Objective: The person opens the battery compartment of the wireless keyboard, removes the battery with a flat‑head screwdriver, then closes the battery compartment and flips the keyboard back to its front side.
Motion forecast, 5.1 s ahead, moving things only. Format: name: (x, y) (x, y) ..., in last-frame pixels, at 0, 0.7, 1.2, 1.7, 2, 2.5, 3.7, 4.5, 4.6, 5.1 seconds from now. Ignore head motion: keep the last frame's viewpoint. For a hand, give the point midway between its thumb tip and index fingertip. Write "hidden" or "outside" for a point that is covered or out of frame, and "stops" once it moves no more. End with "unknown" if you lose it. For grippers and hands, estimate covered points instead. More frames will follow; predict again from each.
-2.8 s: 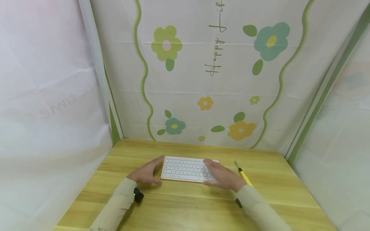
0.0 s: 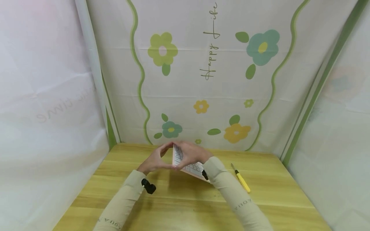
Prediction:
pink wireless keyboard with white keys: (193, 166) (200, 166) (203, 161) (197, 153) (195, 154) (195, 151) (191, 177) stops
left hand: (174, 155) (179, 150) (180, 164) (187, 176) (191, 175) (184, 174) (165, 176) stops
right hand: (171, 158) (179, 152) (194, 136) (201, 127) (200, 126) (207, 127) (217, 179) (217, 180) (216, 180) (216, 176)

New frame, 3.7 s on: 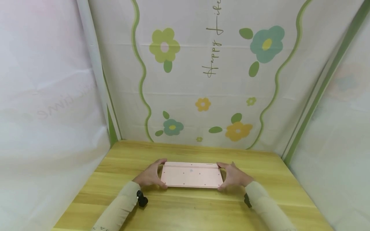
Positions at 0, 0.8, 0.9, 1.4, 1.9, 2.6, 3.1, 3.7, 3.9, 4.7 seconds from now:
right hand: (218, 178) (218, 179) (218, 179) (217, 175) (213, 166) (211, 168) (212, 169) (211, 169) (211, 169) (212, 165)

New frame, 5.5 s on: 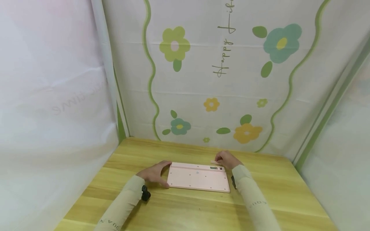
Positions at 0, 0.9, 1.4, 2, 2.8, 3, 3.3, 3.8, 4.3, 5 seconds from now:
yellow-handled screwdriver: hidden (250, 179) (250, 179) (249, 179) (247, 177) (247, 177) (247, 176) (245, 169) (232, 164) (225, 161)
right hand: (217, 164) (234, 163) (250, 179) (250, 185) (249, 182) (248, 181) (249, 179) (246, 172) (234, 167) (229, 165)

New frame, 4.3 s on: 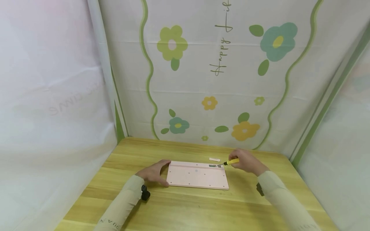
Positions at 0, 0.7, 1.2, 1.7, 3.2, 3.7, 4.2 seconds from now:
yellow-handled screwdriver: (230, 162) (223, 160) (221, 159) (227, 159) (238, 160) (247, 165) (247, 170)
right hand: (232, 165) (227, 163) (224, 162) (228, 163) (240, 163) (249, 168) (249, 173)

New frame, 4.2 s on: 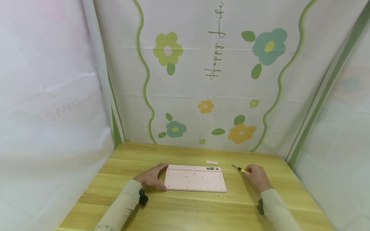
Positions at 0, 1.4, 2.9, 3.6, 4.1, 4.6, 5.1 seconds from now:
green battery: (210, 169) (210, 169) (216, 163) (224, 164) (224, 165) (224, 164) hidden
right hand: (246, 174) (220, 169) (220, 166) (228, 166) (228, 169) (227, 166) (216, 160)

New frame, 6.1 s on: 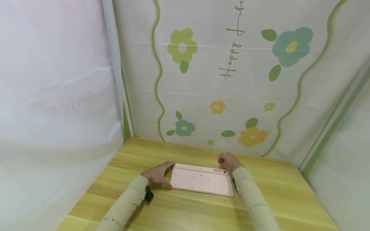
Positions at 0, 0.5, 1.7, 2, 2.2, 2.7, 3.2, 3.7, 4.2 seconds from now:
small pink battery cover: (220, 164) (219, 167) (220, 170) stops
right hand: (220, 166) (220, 168) (221, 172) stops

